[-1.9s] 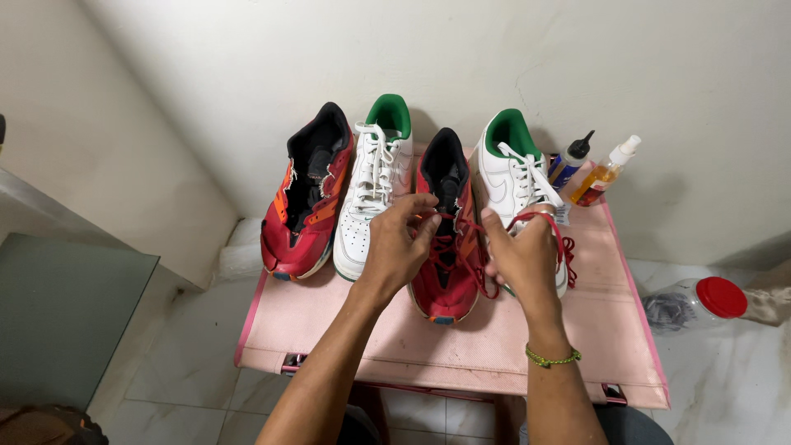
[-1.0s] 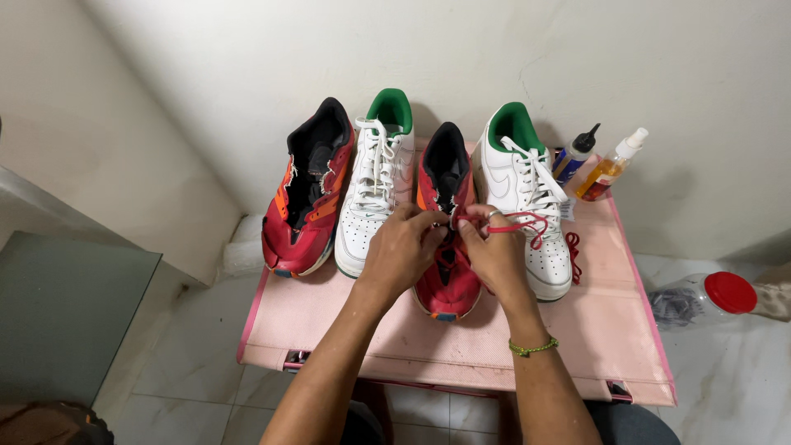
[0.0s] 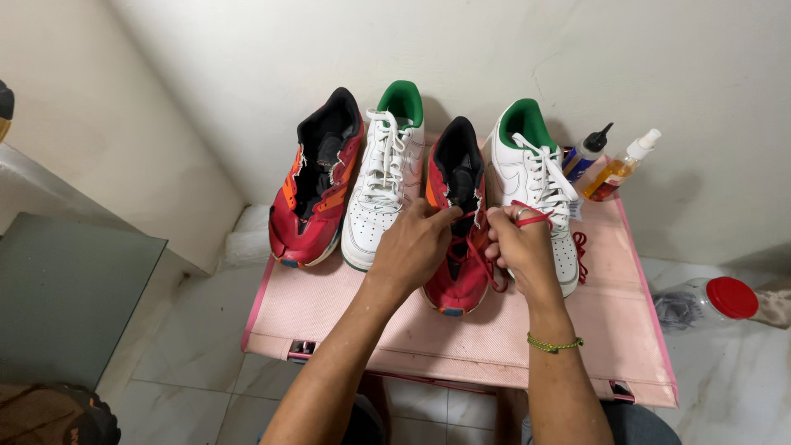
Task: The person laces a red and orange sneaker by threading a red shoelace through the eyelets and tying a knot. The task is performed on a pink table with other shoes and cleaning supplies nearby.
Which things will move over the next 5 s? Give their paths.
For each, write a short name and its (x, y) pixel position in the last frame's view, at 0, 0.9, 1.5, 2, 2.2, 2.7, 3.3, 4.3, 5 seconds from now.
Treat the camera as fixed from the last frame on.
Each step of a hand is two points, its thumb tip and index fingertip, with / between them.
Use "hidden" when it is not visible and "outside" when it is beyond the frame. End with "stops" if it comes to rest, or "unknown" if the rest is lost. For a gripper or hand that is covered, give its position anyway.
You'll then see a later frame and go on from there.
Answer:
red shoelace: (487, 240) (494, 226) (460, 223) (457, 215) (461, 226) (457, 215) (456, 218) (466, 239) (436, 226)
left hand: (446, 228)/(457, 213) (463, 248)/(471, 252) (434, 208)/(439, 199) (432, 208)/(438, 206) (458, 220)/(469, 218) (430, 206)/(432, 200) (431, 206)/(431, 198) (452, 214)/(435, 208) (426, 210)/(431, 202)
right hand: (491, 214)/(486, 219) (520, 218)/(543, 235) (474, 228)/(473, 238) (481, 221)/(479, 217) (465, 226)/(463, 219) (471, 221)/(470, 218) (480, 217)/(475, 212) (476, 213)/(498, 191) (440, 210)/(441, 203)

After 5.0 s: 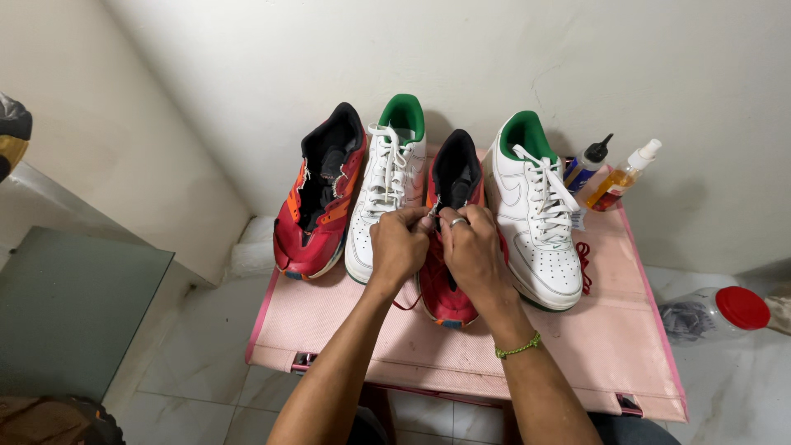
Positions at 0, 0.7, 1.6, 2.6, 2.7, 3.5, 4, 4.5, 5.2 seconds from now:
red shoelace: (438, 235) (439, 235) (439, 217) (448, 215) (449, 214) (449, 212) (449, 214) (450, 224) (451, 231)
left hand: (427, 219)/(433, 212) (432, 220)/(437, 212) (376, 189)/(380, 192) (438, 204)/(431, 205) (426, 203)/(427, 211) (427, 203)/(427, 220) (402, 199)/(411, 208) (417, 194)/(410, 207) (425, 198)/(417, 206)
right hand: (441, 219)/(442, 212) (447, 219)/(447, 210) (469, 221)/(476, 200) (467, 222)/(485, 198) (466, 223)/(484, 199) (480, 213)/(500, 200) (480, 212)/(499, 199) (478, 207)/(493, 198) (479, 223)/(476, 226)

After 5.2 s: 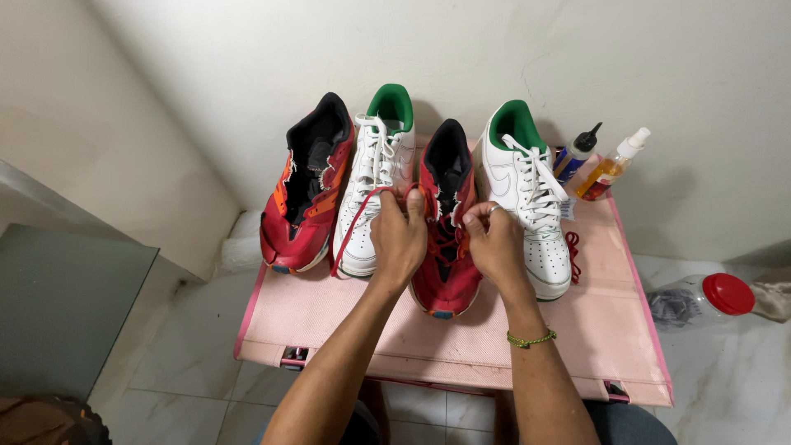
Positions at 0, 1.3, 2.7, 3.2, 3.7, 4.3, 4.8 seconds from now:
red shoelace: (441, 222) (409, 198) (447, 204) (453, 212) (451, 229) (455, 236) (462, 219)
left hand: (414, 190)/(407, 198) (466, 223)/(466, 200) (442, 201)/(436, 175) (463, 209)/(449, 171) (472, 222)/(465, 201) (468, 221)/(469, 202) (460, 213)/(452, 198)
right hand: (469, 214)/(467, 217) (470, 205)/(477, 198) (478, 208)/(478, 202) (480, 212)/(473, 202) (471, 221)/(464, 205) (468, 219)/(469, 205) (476, 207)/(481, 200)

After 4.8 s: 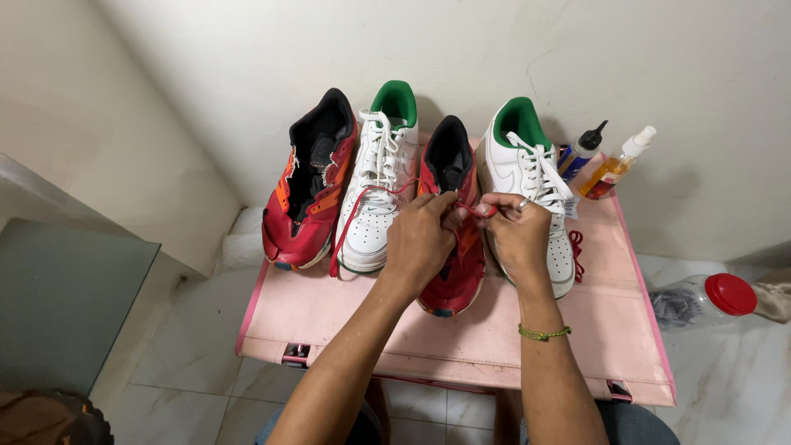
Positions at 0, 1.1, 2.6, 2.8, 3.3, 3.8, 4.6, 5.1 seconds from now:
red shoelace: (465, 216) (453, 212) (458, 223) (457, 223) (454, 218) (455, 221) (454, 221) (446, 205)
left hand: (462, 210)/(455, 195) (436, 208)/(437, 196) (440, 207)/(435, 203) (441, 209)/(448, 202) (446, 199)/(438, 176) (447, 205)/(447, 195) (446, 197)/(449, 185) (399, 176)/(406, 176)

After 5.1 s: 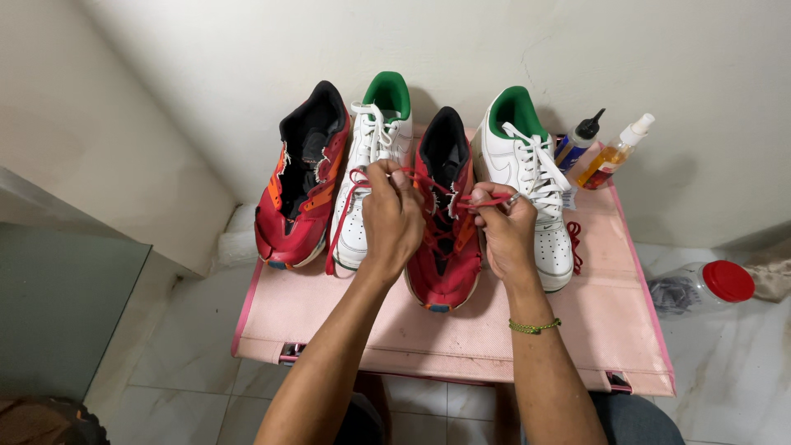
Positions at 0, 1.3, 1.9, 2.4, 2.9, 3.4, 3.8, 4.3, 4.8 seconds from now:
left hand: (393, 172)/(400, 171) (379, 169)/(389, 169) (443, 200)/(444, 191) (435, 188)/(432, 179) (421, 185)/(421, 178) (455, 196)/(460, 190) (432, 191)/(433, 185) (433, 190)/(439, 177) (434, 197)/(414, 173)
right hand: (473, 190)/(478, 187) (475, 195)/(483, 186) (476, 202)/(469, 202) (480, 198)/(472, 194) (451, 200)/(448, 184) (450, 207)/(450, 188) (492, 200)/(498, 177) (485, 203)/(478, 187) (474, 191)/(468, 196)

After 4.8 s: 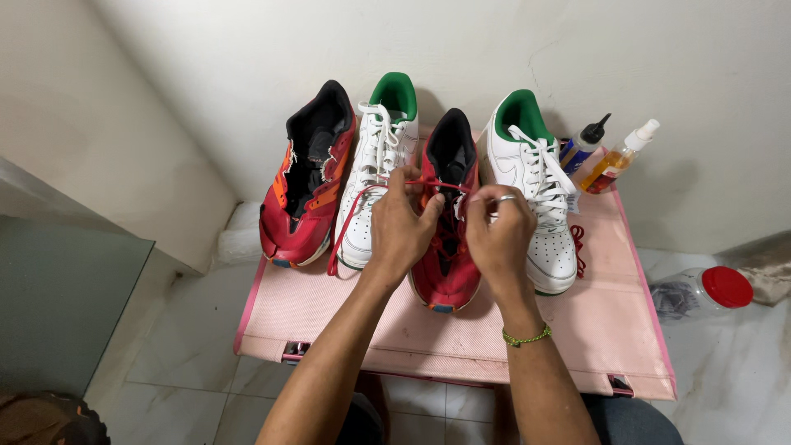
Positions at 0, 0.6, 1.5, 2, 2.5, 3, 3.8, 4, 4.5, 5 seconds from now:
red shoelace: (442, 189) (441, 204) (446, 209) (453, 185) (451, 208) (452, 190) (448, 193) (452, 217) (446, 212) (437, 211)
left hand: (440, 198)/(420, 174) (425, 190)/(413, 161) (456, 195)/(453, 170) (388, 178)/(384, 165) (433, 185)/(440, 182) (415, 165)/(416, 183) (414, 182)/(416, 172) (465, 206)/(468, 191) (447, 184)/(454, 178) (409, 189)/(419, 185)
right hand: (480, 193)/(474, 198) (465, 200)/(461, 199) (455, 199)/(458, 198) (504, 184)/(501, 180) (471, 198)/(470, 193) (475, 201)/(474, 197) (466, 196)/(465, 195) (457, 203)/(458, 211) (454, 188)/(454, 202) (447, 193)/(442, 187)

